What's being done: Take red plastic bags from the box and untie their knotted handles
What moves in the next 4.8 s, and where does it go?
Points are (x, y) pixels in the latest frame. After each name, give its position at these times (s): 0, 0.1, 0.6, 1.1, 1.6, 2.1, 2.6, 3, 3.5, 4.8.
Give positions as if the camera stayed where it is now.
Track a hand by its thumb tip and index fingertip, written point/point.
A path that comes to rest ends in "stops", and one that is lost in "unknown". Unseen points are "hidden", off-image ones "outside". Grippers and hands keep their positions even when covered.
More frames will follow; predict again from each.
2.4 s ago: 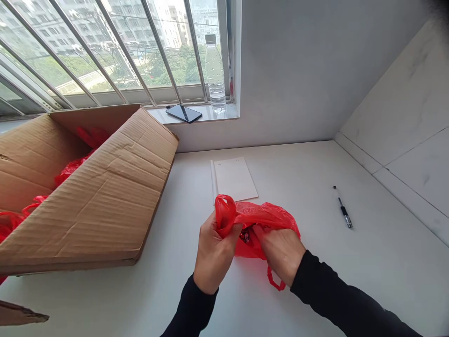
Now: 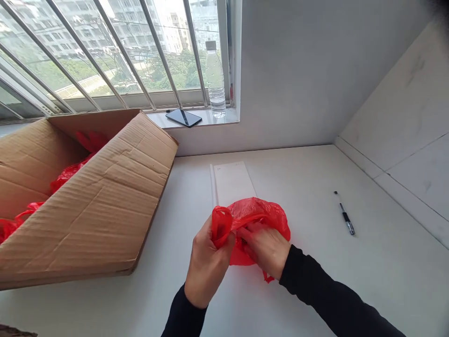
red plastic bag with small dark items: (251, 227) (250, 231) (253, 231) (253, 232) (254, 229) (254, 227) (254, 228) (255, 228) (253, 227) (256, 250)
left hand: (232, 229)/(229, 234) (231, 232)/(230, 235) (233, 233)/(233, 227) (236, 234)/(241, 220) (238, 225)/(244, 233) (238, 224)/(246, 221) (237, 223)/(245, 222) (236, 223)/(244, 224) (233, 221)/(242, 221) (204, 227)/(214, 256)
right hand: (250, 242)/(241, 242) (248, 246)/(242, 251) (267, 253)/(257, 253) (275, 255)/(264, 249) (274, 233)/(264, 236) (263, 231)/(270, 235) (261, 236)/(265, 226) (265, 232)/(254, 229) (257, 245)/(247, 246) (294, 250)/(283, 236)

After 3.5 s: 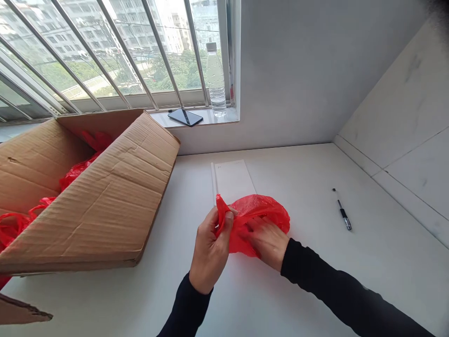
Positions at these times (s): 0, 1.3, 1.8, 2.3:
red plastic bag with small dark items: (253, 221) (255, 240) (271, 271) (263, 305)
left hand: (233, 214)/(242, 214) (206, 217)/(215, 243) (262, 232)/(274, 234) unknown
right hand: (256, 239)/(247, 239) (291, 242)/(281, 229) unknown

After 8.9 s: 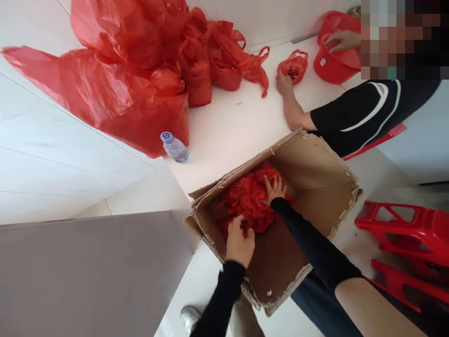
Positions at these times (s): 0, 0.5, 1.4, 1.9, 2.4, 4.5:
bunch of red plastic bags: (251, 198) (255, 196) (269, 224) hidden hidden hidden
left hand: (250, 227)/(243, 218) (240, 186)/(235, 184) (251, 196)/(250, 198) unknown
right hand: (262, 195)/(267, 181) (263, 186)/(266, 178) (275, 199)/(278, 198) unknown

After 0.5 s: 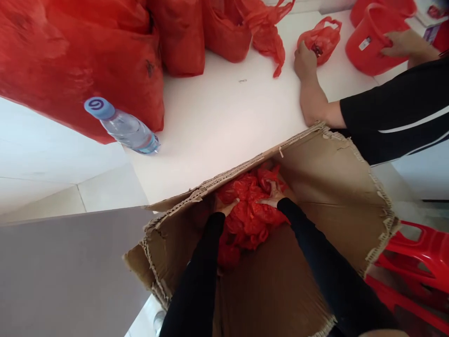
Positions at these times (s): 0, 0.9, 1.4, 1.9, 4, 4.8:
bunch of red plastic bags: (249, 212) outside hidden hidden hidden hidden
left hand: (231, 193)/(225, 190) (242, 240)/(239, 241) unknown
right hand: (260, 194)/(265, 183) (282, 237)/(286, 234) unknown

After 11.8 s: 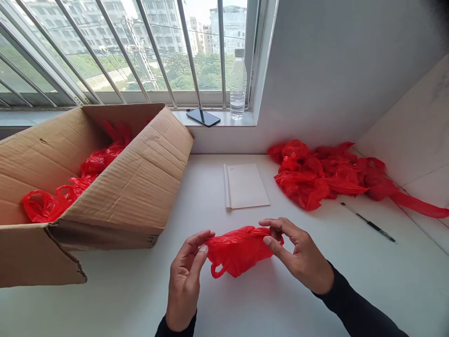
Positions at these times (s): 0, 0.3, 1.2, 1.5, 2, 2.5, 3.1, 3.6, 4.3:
red plastic bag with barcode label: (240, 251) (242, 253) (230, 248) (221, 259) (229, 269) (228, 272) (227, 284) (224, 278) (228, 263)
left hand: (203, 245)/(207, 233) (229, 246)/(232, 242) (199, 255)/(199, 260) (193, 262)/(189, 251) (201, 287)/(196, 260) (185, 290)/(190, 299) (205, 280)/(206, 268) (199, 277)/(200, 255) (214, 263)/(193, 242)
right hand: (268, 237)/(261, 227) (261, 241)/(256, 242) (261, 261)/(250, 253) (245, 263)/(247, 277) (258, 264)/(246, 255) (256, 259)/(251, 261) (235, 263)/(235, 267) (234, 269)/(228, 259) (228, 261)/(220, 266)

